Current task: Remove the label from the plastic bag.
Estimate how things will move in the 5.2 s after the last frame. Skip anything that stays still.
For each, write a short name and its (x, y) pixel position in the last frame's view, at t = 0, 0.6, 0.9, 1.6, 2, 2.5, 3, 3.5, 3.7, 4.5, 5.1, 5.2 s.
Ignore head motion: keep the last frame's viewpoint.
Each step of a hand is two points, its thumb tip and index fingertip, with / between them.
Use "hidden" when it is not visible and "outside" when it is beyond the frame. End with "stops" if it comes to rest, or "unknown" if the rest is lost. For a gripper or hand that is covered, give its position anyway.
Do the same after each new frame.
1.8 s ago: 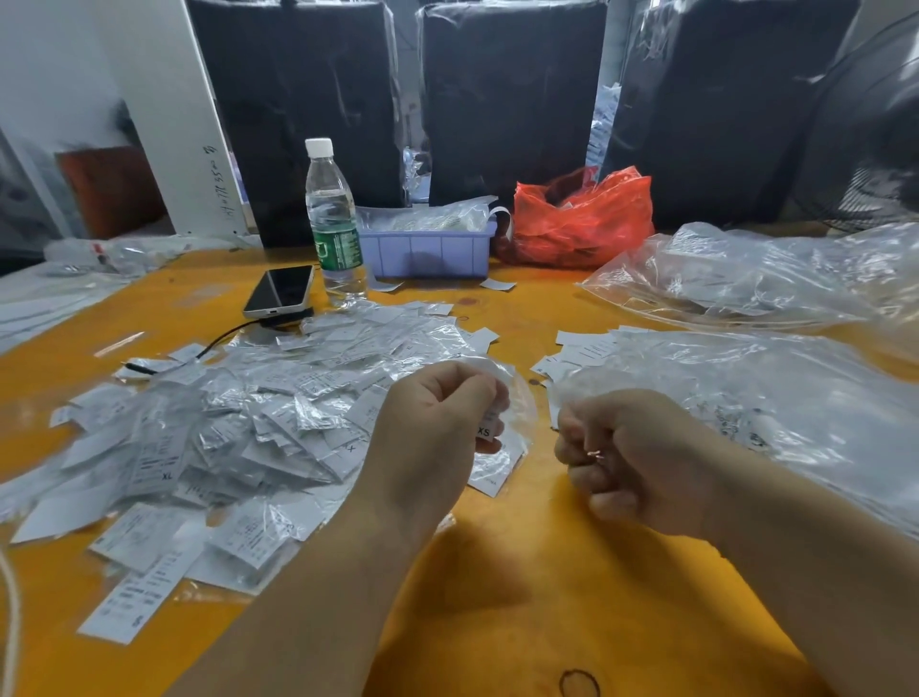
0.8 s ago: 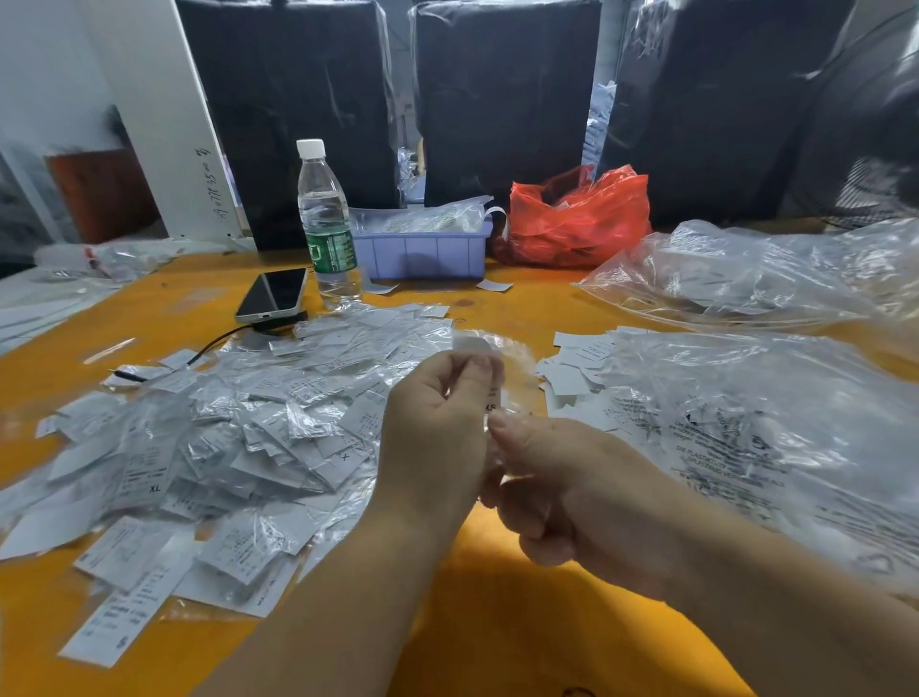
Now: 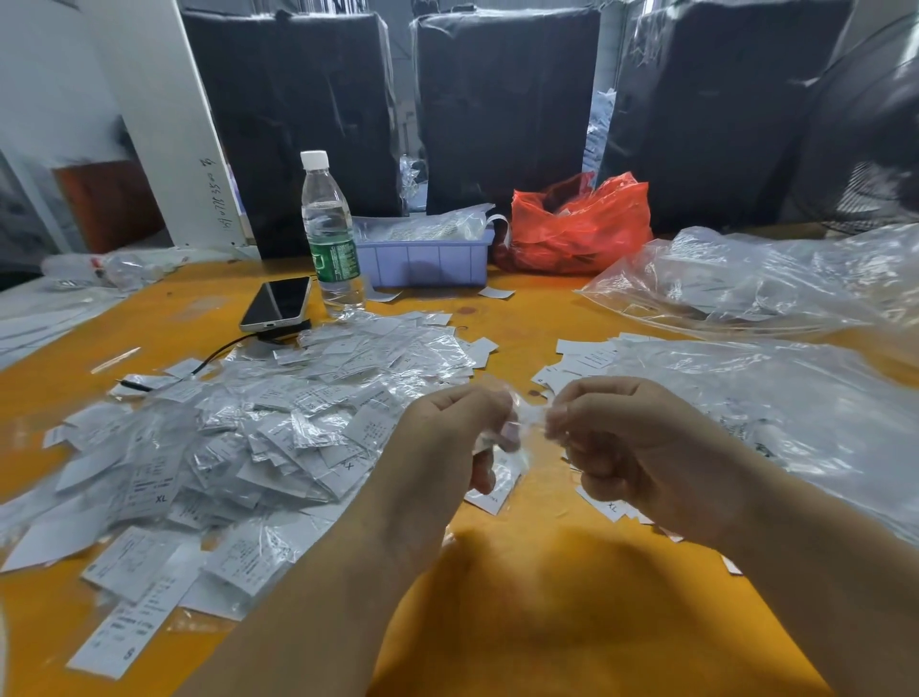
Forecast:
white printed size label: (492, 438) (484, 447) (486, 401) (494, 377) (498, 388) (476, 385) (477, 380) (485, 390) stops
small clear plastic bag: (518, 417) (527, 400) (572, 361) (533, 371) (552, 391) (551, 387) (559, 381) (559, 382) (562, 381) (561, 380) (557, 394) (555, 394)
left hand: (516, 402)/(521, 435) (516, 370)/(525, 452) (486, 409)/(495, 361) (533, 395)/(547, 408) (529, 405)/(525, 435) (498, 409)/(459, 343) (498, 374)/(503, 377) (508, 394)/(506, 380) (509, 393)/(506, 380) (509, 392)/(503, 379) (506, 389)/(502, 379) (515, 392)/(511, 383)
right hand: (538, 454)/(557, 439) (542, 449)/(545, 441) (568, 399)/(567, 397) (546, 415)/(552, 425) (518, 429)/(538, 436) (532, 430)/(525, 426) (537, 415)/(529, 416) (538, 415)/(528, 416) (541, 410)/(529, 412) (541, 413)/(529, 418) (521, 445)/(511, 435) (524, 442)/(517, 436)

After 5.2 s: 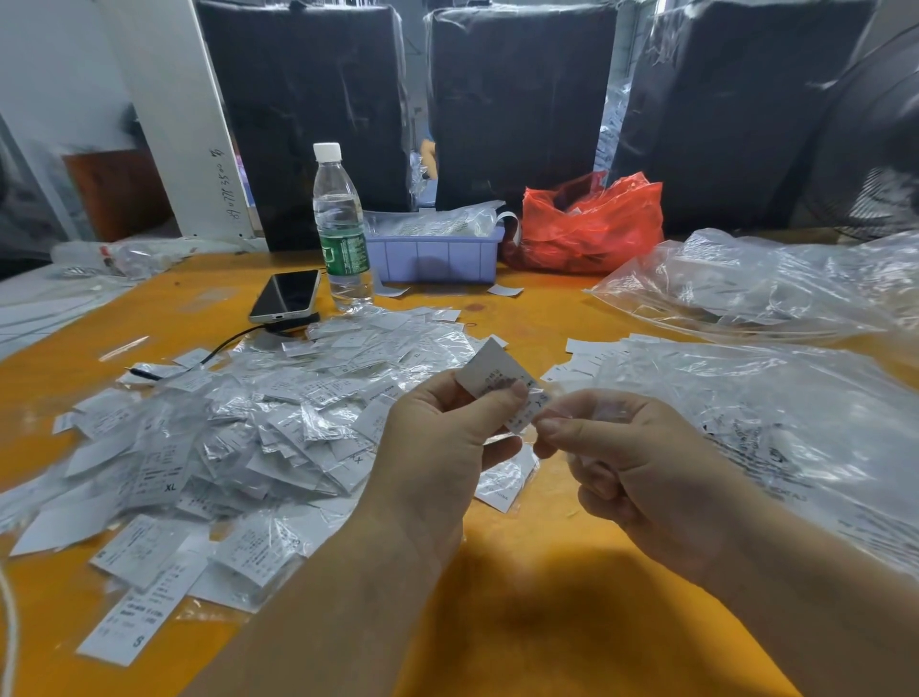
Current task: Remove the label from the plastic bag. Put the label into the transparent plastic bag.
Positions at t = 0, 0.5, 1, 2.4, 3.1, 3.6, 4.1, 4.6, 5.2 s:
white printed size label: (501, 382) (498, 383) (501, 382) (537, 381) (552, 380) (571, 382) (595, 382) (551, 379) (492, 400)
small clear plastic bag: (572, 392) (575, 389) (573, 392) (594, 376) (597, 374) (582, 382) (595, 382) (551, 379) (495, 402)
left hand: (531, 390)/(525, 380) (522, 384)/(518, 384) (521, 380)/(520, 381) (493, 375)/(512, 378) (527, 388)/(531, 387) (551, 398)/(547, 397) (548, 407)/(557, 403) (517, 385)/(519, 399) (457, 416)/(443, 375)
right hand: (539, 441)/(531, 434) (554, 418)/(548, 431) (535, 445)/(534, 442) (555, 404)/(559, 408) (567, 404)/(559, 402) (556, 412)/(532, 403) (551, 416)/(553, 430) (559, 399)/(558, 404) (611, 469)/(590, 450)

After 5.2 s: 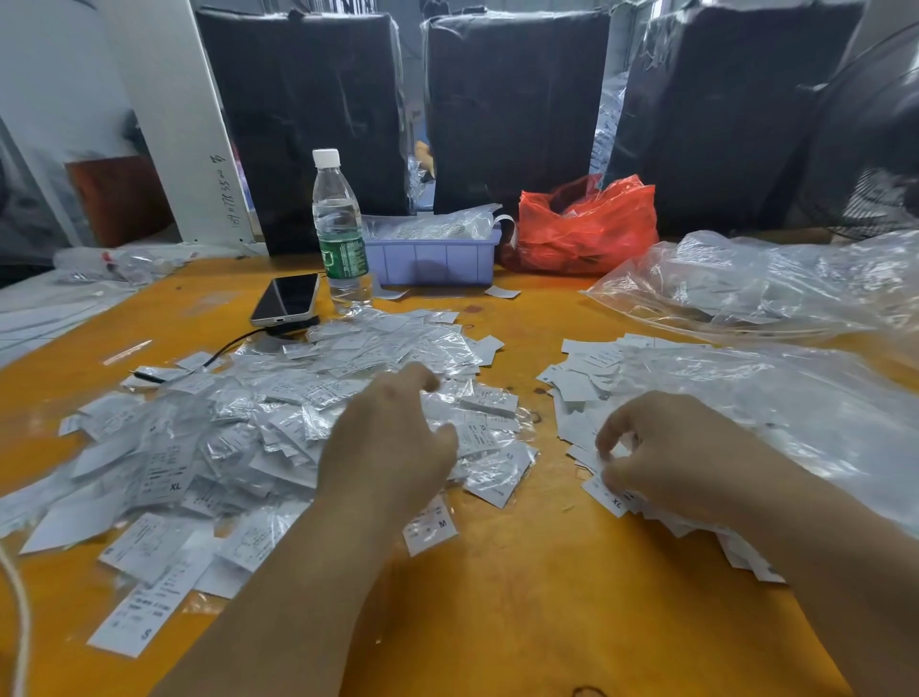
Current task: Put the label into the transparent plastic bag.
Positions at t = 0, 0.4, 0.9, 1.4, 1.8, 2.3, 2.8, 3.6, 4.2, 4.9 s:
white XL size label: (606, 496) (606, 496) (607, 476) (589, 461) (588, 467) (550, 417) (505, 400) (509, 429) (518, 402) hidden
small clear plastic bag: hidden hidden hidden hidden hidden hidden (584, 395) (568, 383) (589, 374) (557, 398)
white paper size label: hidden hidden hidden hidden (591, 484) (582, 493) (573, 509) stops
left hand: (455, 415)/(441, 375) (502, 434)/(497, 425) (557, 463)/(548, 470) (562, 467)/(556, 474) (565, 465)/(557, 470) (559, 424)/(551, 436) (501, 378)/(507, 374) (519, 400)/(538, 403) (506, 408)/(539, 416) (533, 400)/(540, 433)
right hand: (605, 465)/(585, 447) (618, 476)/(626, 458) (587, 495)/(603, 459) (589, 474)/(616, 455) (575, 443)/(596, 450) (560, 391)/(539, 411) (569, 427)/(547, 375) (564, 394)/(575, 408) (587, 395)/(569, 392) (548, 427)/(538, 424)

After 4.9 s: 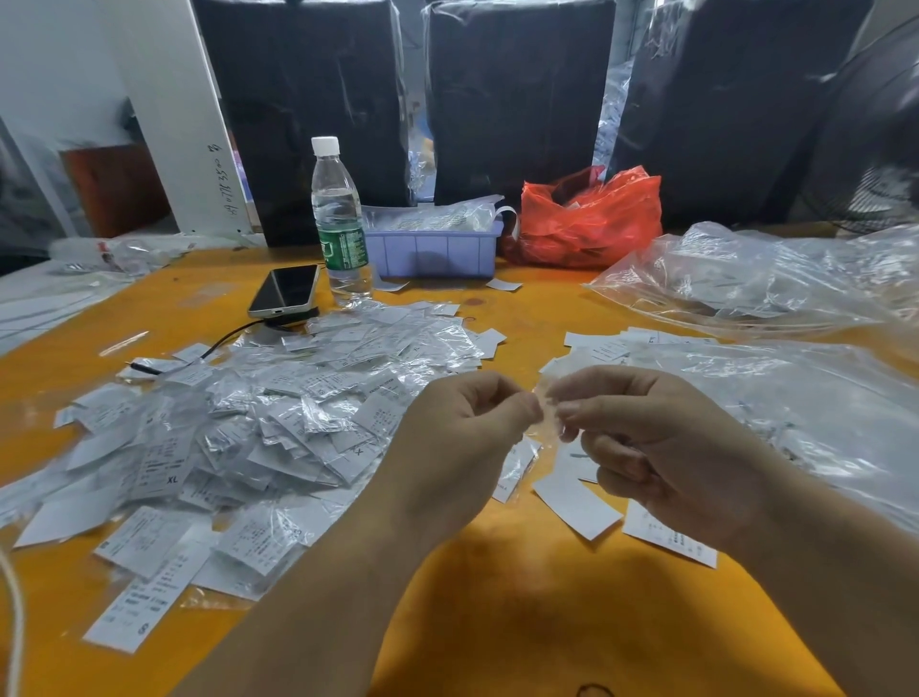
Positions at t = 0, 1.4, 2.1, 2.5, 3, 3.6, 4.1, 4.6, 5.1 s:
white XL size label: hidden hidden hidden hidden (515, 391) (547, 427) (535, 426) (552, 445) (557, 399)
small clear plastic bag: (563, 391) (565, 392) (565, 413) (584, 407) (595, 363) (610, 360) (602, 371) (598, 385) (615, 362)
left hand: (538, 393)/(545, 427) (531, 381)/(551, 400) (542, 417)/(541, 444) (559, 398)/(554, 430) (525, 387)/(549, 364) (553, 411)/(572, 429) (532, 404)/(561, 426) (566, 421)/(568, 451) (525, 400)/(536, 415)
right hand: (553, 421)/(543, 418) (560, 439)/(553, 433) (572, 443)/(568, 440) (577, 404)/(582, 414) (576, 401)/(563, 389) (586, 387)/(580, 378) (569, 406)/(559, 398) (560, 420)/(554, 411) (584, 383)/(578, 378)

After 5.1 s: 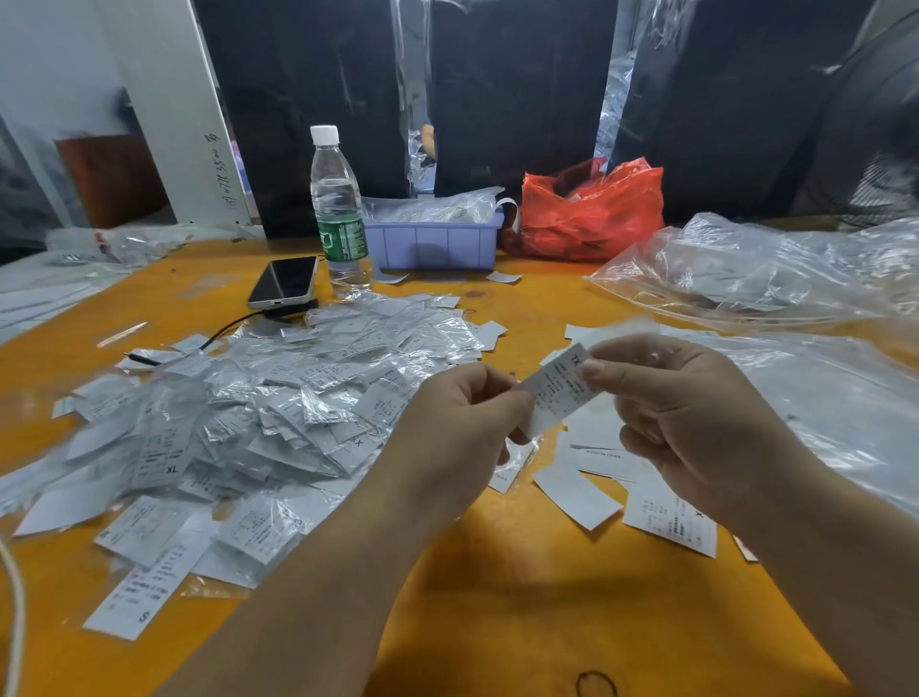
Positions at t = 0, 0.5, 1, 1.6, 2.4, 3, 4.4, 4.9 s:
white XL size label: (556, 389) (589, 368) (588, 377) (474, 436) hidden hidden hidden hidden
small clear plastic bag: (615, 352) (600, 363) (588, 377) (474, 436) hidden hidden hidden hidden
white paper size label: (577, 494) (577, 494) (577, 494) (577, 494) (551, 425) (524, 429) (516, 426) (530, 425)
small clear plastic bag: hidden hidden hidden hidden hidden (602, 393) (571, 379) (574, 378)
left hand: (524, 390)/(535, 406) (529, 393)/(545, 386) (537, 392)/(552, 386) (441, 411)/(436, 421) (505, 392)/(508, 420) (512, 403)/(542, 412) (530, 387)/(533, 410) (530, 391)/(548, 398)
right hand: (583, 373)/(578, 369) (579, 380)/(563, 373) (561, 405)/(547, 398) (565, 453)/(572, 438) (555, 408)/(566, 417) (603, 363)/(556, 346) (585, 386)/(578, 340) (568, 399)/(558, 390)

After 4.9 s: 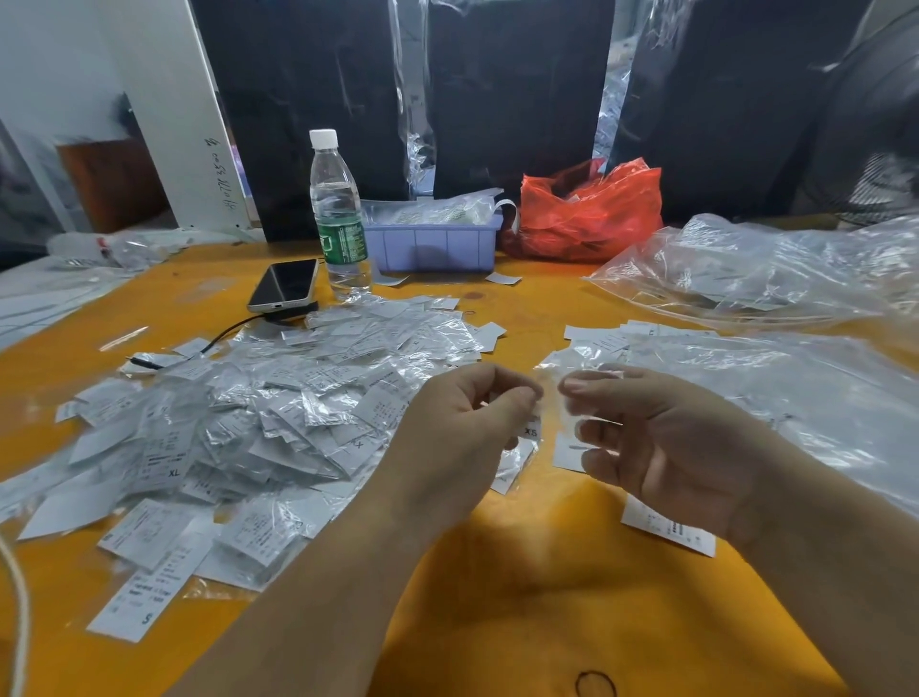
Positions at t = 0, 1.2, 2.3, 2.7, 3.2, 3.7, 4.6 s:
white paper size label: (528, 425) (485, 385) (540, 436) (535, 434) (528, 416) (522, 398) (519, 399)
small clear plastic bag: (572, 378) (590, 363) (566, 429) (568, 418) (556, 384) (594, 349) (590, 353)
left hand: (528, 392)/(546, 398) (494, 392)/(486, 362) (548, 405)/(557, 424) (558, 405)/(554, 422) (528, 390)/(533, 390) (543, 406)/(545, 384) (537, 406)/(539, 383)
right hand: (566, 399)/(556, 390) (565, 412)/(560, 388) (590, 438)/(637, 448) (579, 407)/(616, 417) (545, 412)/(548, 421) (565, 380)/(565, 397) (561, 382)/(561, 404)

